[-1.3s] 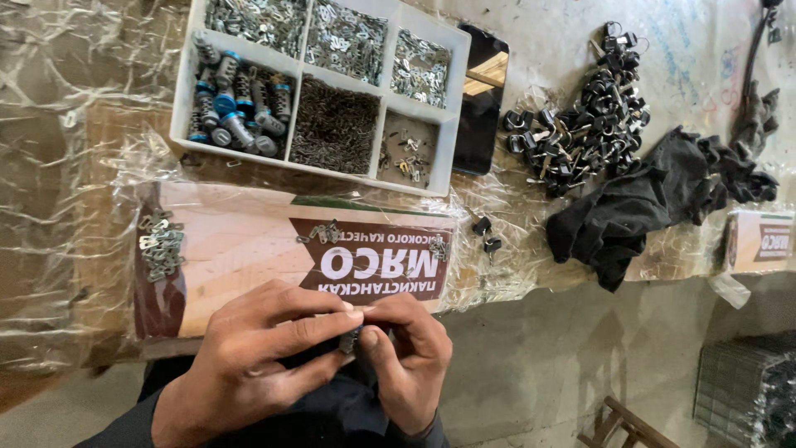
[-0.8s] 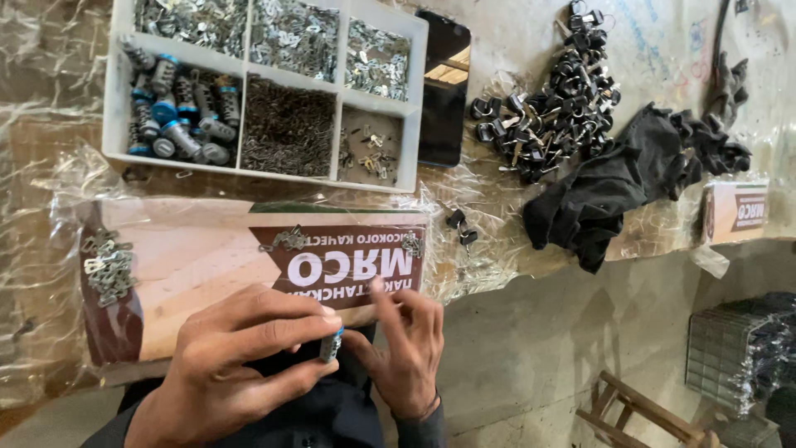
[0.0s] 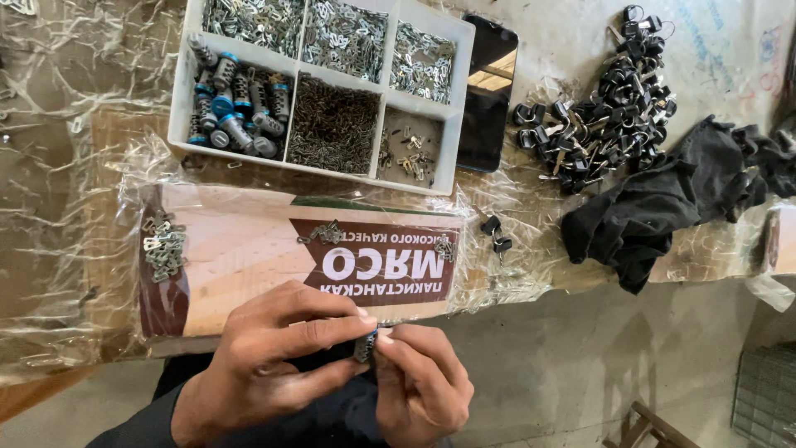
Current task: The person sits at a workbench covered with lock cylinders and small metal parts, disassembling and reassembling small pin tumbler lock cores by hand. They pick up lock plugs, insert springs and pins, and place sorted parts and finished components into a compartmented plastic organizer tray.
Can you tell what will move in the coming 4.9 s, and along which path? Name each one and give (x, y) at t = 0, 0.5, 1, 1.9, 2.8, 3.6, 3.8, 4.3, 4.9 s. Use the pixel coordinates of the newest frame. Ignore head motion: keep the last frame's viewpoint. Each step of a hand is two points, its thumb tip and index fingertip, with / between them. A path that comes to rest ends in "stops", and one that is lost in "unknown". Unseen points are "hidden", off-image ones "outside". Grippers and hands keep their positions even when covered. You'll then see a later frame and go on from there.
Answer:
grey lock cylinder with blue cap: (364, 346) (365, 343) (357, 333) (371, 339) (353, 329) (363, 333) (361, 331) (359, 331) (273, 310)
left hand: (353, 362)/(365, 319) (357, 360)/(369, 318) (349, 355)/(357, 310) (361, 362)/(374, 316) (344, 351)/(349, 307) (354, 352)/(360, 308) (355, 350)/(359, 307) (352, 348)/(360, 310) (275, 334)/(259, 281)
right hand: (377, 340)/(389, 336) (373, 349)/(384, 337) (399, 287)/(441, 254) (392, 342)/(415, 343) (370, 331)/(370, 325) (377, 336)/(377, 330) (379, 332)/(387, 322) (378, 336)/(398, 320) (301, 330)/(321, 259)

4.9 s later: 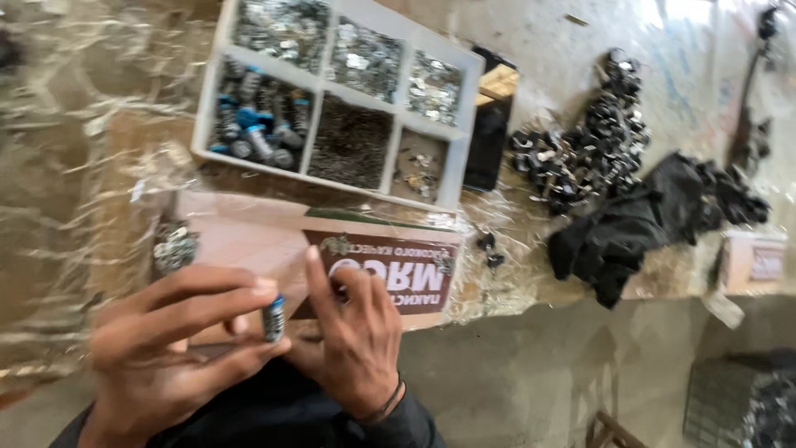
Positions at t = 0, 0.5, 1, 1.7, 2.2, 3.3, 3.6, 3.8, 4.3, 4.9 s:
grey lock cylinder with blue cap: (272, 319) (343, 345) (345, 347) (350, 316) (352, 320) hidden hidden hidden hidden hidden
pair of black-headed keys on a ring: (490, 250) (490, 250) (490, 250) (490, 267) (395, 324) hidden hidden hidden hidden hidden
pair of black-headed keys on a ring: hidden hidden hidden hidden hidden hidden hidden (522, 150) (387, 324) (361, 291)
left hand: (272, 343)/(261, 290) (333, 367)/(339, 319) (335, 370)/(341, 323) (331, 327)/(344, 302) (340, 331)/(346, 306) (252, 281)/(240, 251) (258, 288)/(251, 247) (276, 282)/(266, 250) (366, 319)/(385, 286) (352, 303)/(364, 270)
right hand: (293, 339)/(318, 268) (379, 370)/(382, 362) (362, 350)/(370, 327) (479, 273)/(493, 265) (413, 331)/(419, 312) (464, 191)/(477, 144) (532, 160)/(552, 146) (516, 145)/(531, 134) (394, 318)/(388, 320) (366, 301)/(381, 293)

